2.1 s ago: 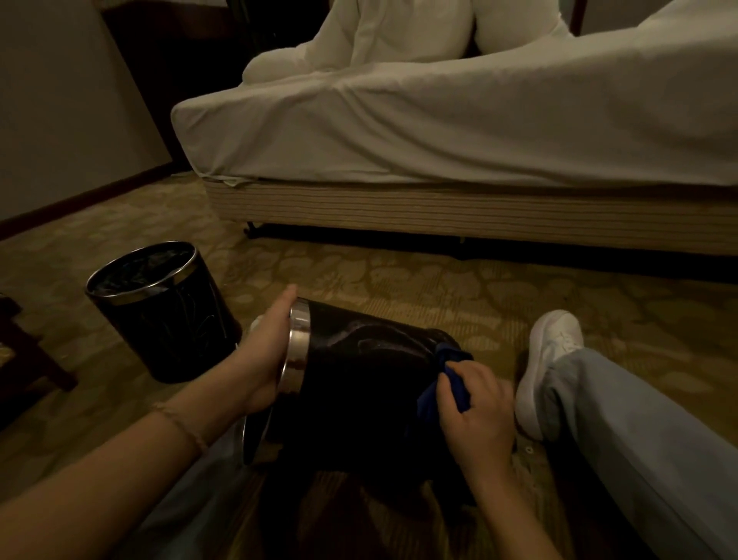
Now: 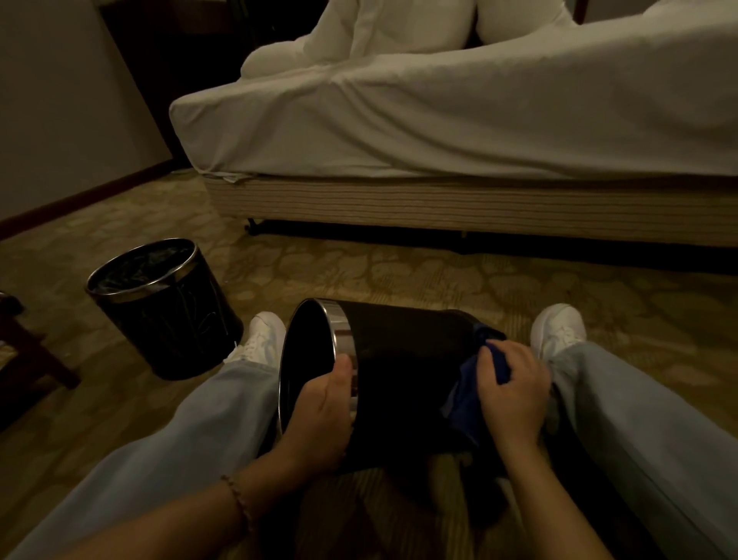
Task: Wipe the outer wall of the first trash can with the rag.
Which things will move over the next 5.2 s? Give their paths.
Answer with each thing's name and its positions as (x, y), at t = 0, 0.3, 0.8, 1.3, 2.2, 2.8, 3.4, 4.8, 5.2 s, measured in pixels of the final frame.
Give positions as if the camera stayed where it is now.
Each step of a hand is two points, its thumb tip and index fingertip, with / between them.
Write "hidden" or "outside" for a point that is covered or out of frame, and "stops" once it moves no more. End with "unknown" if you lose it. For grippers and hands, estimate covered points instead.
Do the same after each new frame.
black trash can with silver rim: (390, 384) (392, 373) (387, 380) (381, 359) (415, 345) (436, 328) (380, 356) (384, 341) (402, 321)
blue rag: (477, 383) (461, 392) (422, 353) (443, 386) (494, 384) (501, 384) (469, 354) (471, 358) (458, 421)
left hand: (355, 363)/(380, 373) (350, 330)/(376, 367) (346, 354)/(365, 398) (318, 296)/(323, 330) (388, 247)/(370, 285) (396, 312)/(379, 297) (339, 283)/(328, 315) (344, 340)/(347, 292) (377, 280)/(362, 265)
right hand: (489, 351)/(489, 345) (461, 381)/(462, 370) (415, 310)/(410, 302) (432, 389)/(436, 370) (484, 384)/(490, 379) (494, 383)/(496, 376) (463, 350)/(467, 339) (474, 341)/(475, 334) (450, 413)/(453, 412)

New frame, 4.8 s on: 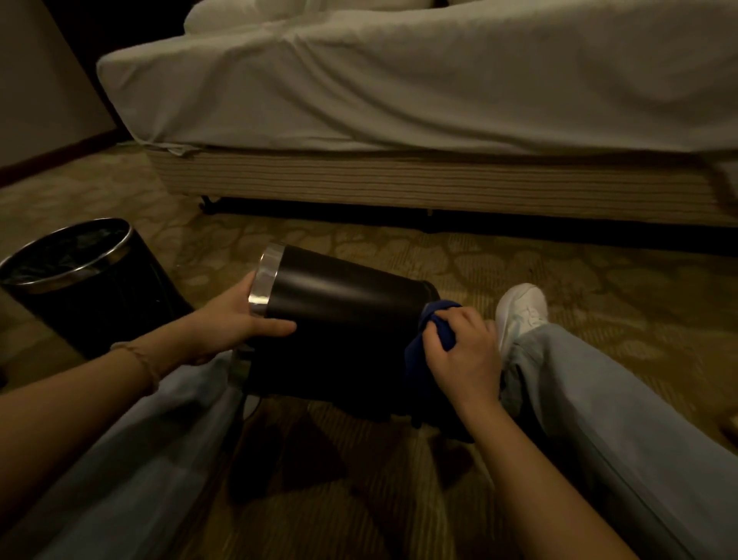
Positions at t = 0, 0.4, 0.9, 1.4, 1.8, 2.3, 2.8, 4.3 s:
black trash can with silver rim: (337, 330) (357, 307) (339, 321) (371, 309) (368, 315) (362, 314) (372, 312) (346, 303)
blue rag: (429, 344) (417, 408) (430, 385) (445, 369) (467, 352) (451, 339) (444, 373) (438, 376)
left hand: (291, 330)/(295, 278) (328, 264)/(312, 248) (312, 264)/(292, 271) (360, 296)/(357, 268) (354, 282)/(337, 281) (355, 284)/(336, 284) (365, 275)/(336, 277) (313, 251)/(295, 270)
right hand: (432, 326)/(434, 319) (408, 400)/(412, 399) (423, 376)/(427, 367) (440, 359)/(448, 346) (473, 324)/(479, 310) (449, 304)/(449, 297) (434, 365)/(439, 352) (441, 362)/(446, 347)

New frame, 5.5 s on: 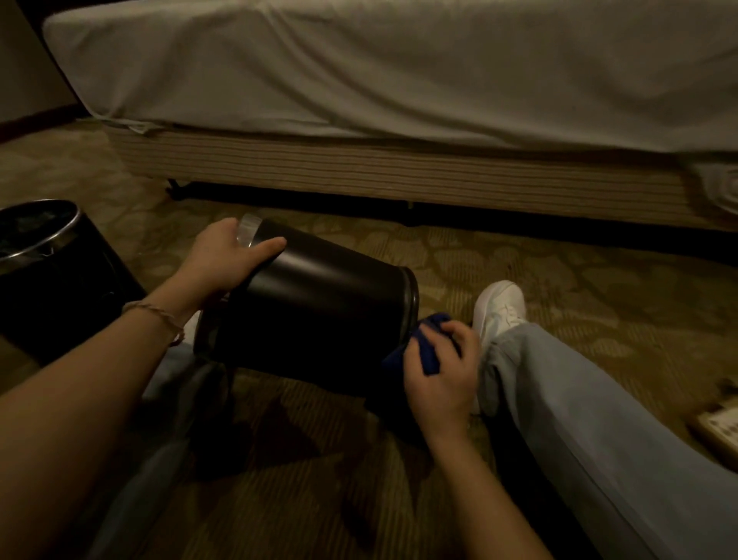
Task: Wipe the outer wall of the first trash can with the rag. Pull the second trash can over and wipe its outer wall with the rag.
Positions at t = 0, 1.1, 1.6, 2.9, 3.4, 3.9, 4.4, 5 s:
black trash can with silver rim: (314, 307) (366, 324) (387, 304) (381, 299) stops
black streaked trash can with silver rim and liner: (58, 279) (58, 279) (58, 279) (31, 289) (61, 296) (80, 382) (107, 397) (78, 397)
blue rag: (420, 356) (454, 374) (441, 337) (167, 318) (168, 348) (168, 384) (164, 351) (100, 378)
left hand: (284, 238)/(258, 241) (367, 261)/(333, 250) (385, 330)/(380, 303) outside (29, 262)/(28, 265) (24, 334)/(15, 350) outside outside
right hand: (416, 341)/(424, 328) (463, 346)/(469, 337) (445, 310)/(451, 309) (152, 302)/(168, 276) unknown

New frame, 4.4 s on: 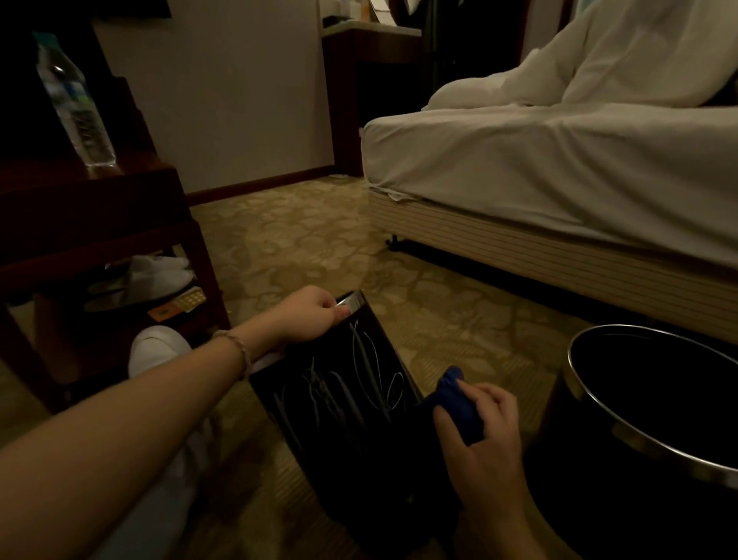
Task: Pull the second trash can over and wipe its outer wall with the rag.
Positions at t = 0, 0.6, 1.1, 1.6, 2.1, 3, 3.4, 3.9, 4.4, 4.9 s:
black streaked trash can with silver rim and liner: (355, 413) (323, 396) (322, 405) (313, 400) (333, 410) (331, 417) (329, 417) (335, 408) (326, 392) (337, 401)
blue rag: (452, 411) (388, 407) (330, 314) (361, 382) (339, 342) (373, 379) (374, 395) (402, 404) (366, 390) (420, 386)
left hand: (348, 306)/(334, 327) (312, 286)/(308, 316) (310, 290)/(314, 311) (288, 295)/(290, 307) (337, 296)/(334, 328) (319, 296)/(315, 330) (332, 293)/(305, 305) (331, 316)/(324, 328) (312, 295)/(324, 331) (328, 322)/(341, 361)
right hand: (434, 412)/(450, 385) (347, 437)/(375, 411) (315, 325)/(321, 302) (307, 412)/(314, 394) (319, 335)/(327, 323) (359, 376)/(364, 366) (357, 407)/(366, 393) (388, 408)/(392, 399) (340, 396)/(351, 383) (424, 370)/(423, 384)

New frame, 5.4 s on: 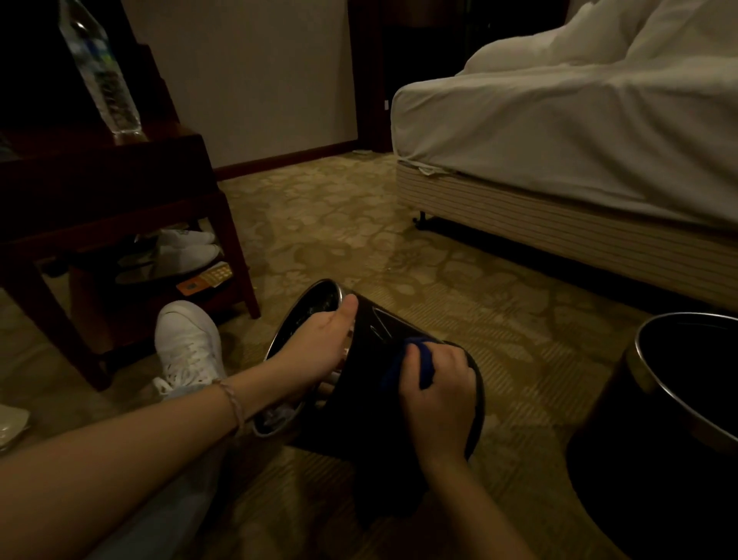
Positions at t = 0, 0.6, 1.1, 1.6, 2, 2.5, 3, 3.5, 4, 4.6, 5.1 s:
black streaked trash can with silver rim and liner: (369, 381) (368, 384) (366, 382) (353, 392) (364, 378) (367, 379) (348, 374) (343, 375) (367, 378) (382, 378) (375, 384)
blue rag: (415, 365) (383, 347) (459, 387) (434, 388) (385, 372) (379, 365) (396, 374) (410, 372) (375, 358) (466, 404) (406, 375)
left hand: (354, 292)/(367, 342) (354, 298)/(363, 357) (348, 296)/(363, 331) (324, 294)/(317, 305) (345, 302)/(352, 332) (353, 293)/(365, 338) (309, 286)/(324, 311) (308, 298)/(326, 317) (343, 293)/(359, 323) (391, 320)/(371, 291) (365, 331)/(374, 322)
right hand: (416, 352)/(415, 351) (373, 338)/(374, 335) (456, 376)/(451, 380) (423, 385)/(424, 380) (356, 393)/(367, 376) (364, 371)/(374, 357) (379, 379)/(384, 371) (408, 362)/(411, 359) (348, 360)/(364, 347) (463, 392)/(458, 394) (382, 390)/(391, 378)

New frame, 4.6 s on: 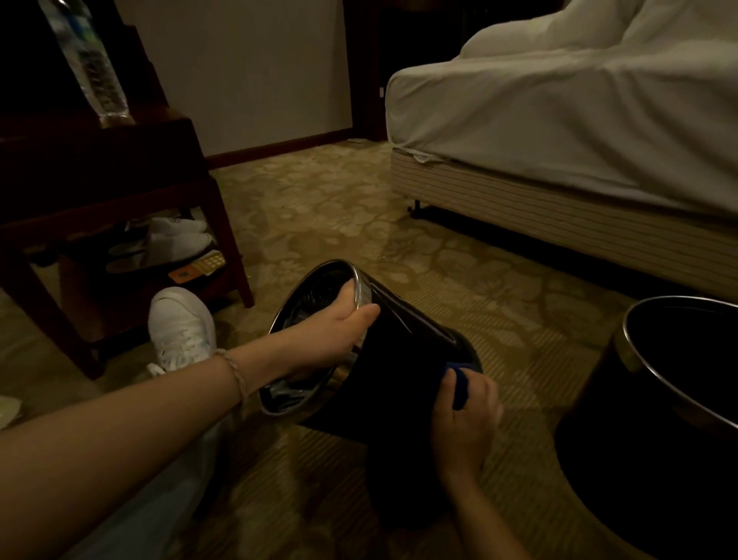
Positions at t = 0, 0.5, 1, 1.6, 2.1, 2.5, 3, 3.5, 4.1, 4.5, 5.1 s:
black streaked trash can with silver rim and liner: (375, 360) (367, 366) (369, 364) (383, 374) (389, 376) (375, 377) (349, 379) (398, 365) (394, 365) (401, 368) (409, 380)
blue rag: (458, 386) (398, 357) (397, 362) (437, 376) (396, 335) (448, 374) (426, 389) (431, 377) (433, 366) (439, 369) (478, 378)
left hand: (384, 303)/(364, 275) (357, 313)/(367, 305) (346, 275)/(364, 320) (365, 284)/(373, 330) (378, 293)/(382, 337) (346, 318)/(359, 310) (321, 285)/(317, 299) (373, 303)/(387, 318) (366, 292)/(376, 316) (381, 303)/(393, 329) (384, 316)/(396, 338)
right hand: (455, 374)/(450, 377) (374, 372)/(383, 361) (371, 374)/(378, 366) (432, 382)/(435, 372) (386, 333)/(388, 331) (445, 371)/(441, 370) (381, 413)/(391, 398) (412, 392)/(420, 378) (423, 369)/(428, 361) (430, 371)/(431, 365) (489, 362)/(485, 364)

